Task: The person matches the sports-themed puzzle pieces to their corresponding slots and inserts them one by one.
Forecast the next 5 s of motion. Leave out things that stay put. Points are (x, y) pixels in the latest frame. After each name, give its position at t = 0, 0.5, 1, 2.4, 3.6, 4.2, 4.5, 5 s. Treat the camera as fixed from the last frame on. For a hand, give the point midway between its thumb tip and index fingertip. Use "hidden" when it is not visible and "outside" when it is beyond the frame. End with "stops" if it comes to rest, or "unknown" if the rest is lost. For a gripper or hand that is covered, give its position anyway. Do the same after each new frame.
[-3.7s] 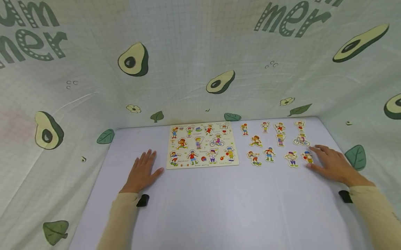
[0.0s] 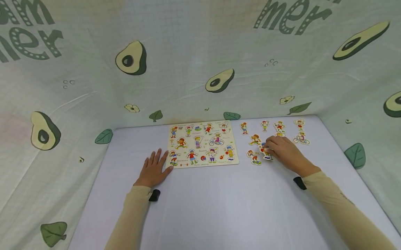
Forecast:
basketball player puzzle piece: (266, 151) (249, 151) (238, 153) (230, 153) stops
right hand: (269, 151) (252, 151) (239, 152) (230, 152) (256, 151) (279, 155) (288, 157) (294, 158)

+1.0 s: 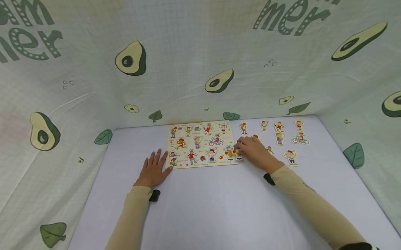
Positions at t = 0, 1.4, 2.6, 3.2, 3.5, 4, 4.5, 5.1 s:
right hand: (239, 152) (230, 152) (256, 151) (279, 155) (287, 157) (293, 158) stops

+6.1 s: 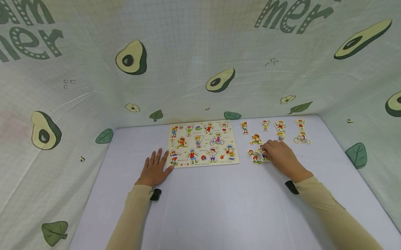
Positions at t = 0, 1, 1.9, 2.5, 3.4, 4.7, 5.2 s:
purple-shorts athlete puzzle piece: (264, 153) (230, 154) (214, 155) stops
right hand: (266, 152) (231, 153) (217, 155) (213, 155) (219, 155) (271, 154) (273, 154)

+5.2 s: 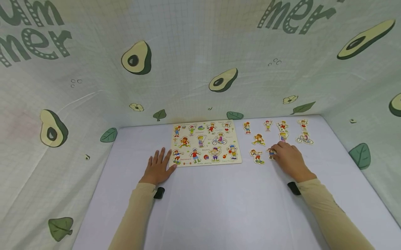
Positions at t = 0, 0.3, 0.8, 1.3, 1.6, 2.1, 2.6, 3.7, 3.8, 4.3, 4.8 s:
roller skater puzzle piece: (272, 153) (272, 152) (272, 152) (264, 151) (254, 151) (240, 151) (228, 152) (212, 155) (210, 155) (202, 156) (197, 156)
right hand: (276, 154) (276, 154) (275, 153) (268, 150) (257, 150) (241, 151) (228, 152) (212, 154) (210, 155) (201, 155) (195, 155)

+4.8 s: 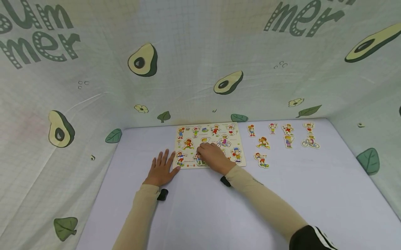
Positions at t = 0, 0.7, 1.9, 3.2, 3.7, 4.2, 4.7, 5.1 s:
skateboarder puzzle piece: (262, 160) (262, 160) (262, 160) (262, 160) (262, 160) (257, 159) (246, 158) (233, 158)
right hand: (199, 157) (198, 158) (235, 156) (265, 161) (264, 159) (260, 156) (249, 155) (235, 155)

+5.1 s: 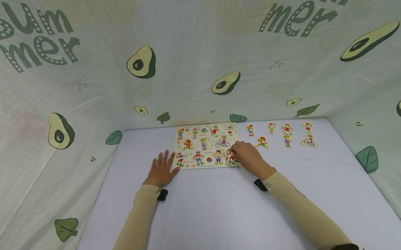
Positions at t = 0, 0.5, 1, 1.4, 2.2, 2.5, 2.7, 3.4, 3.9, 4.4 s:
skateboarder puzzle piece: (232, 158) (214, 160) (200, 162) (190, 160) (181, 159) stops
right hand: (234, 155) (215, 157) (199, 159) (190, 157) (181, 155) (180, 155) (180, 155) (196, 155) (227, 148) (255, 143)

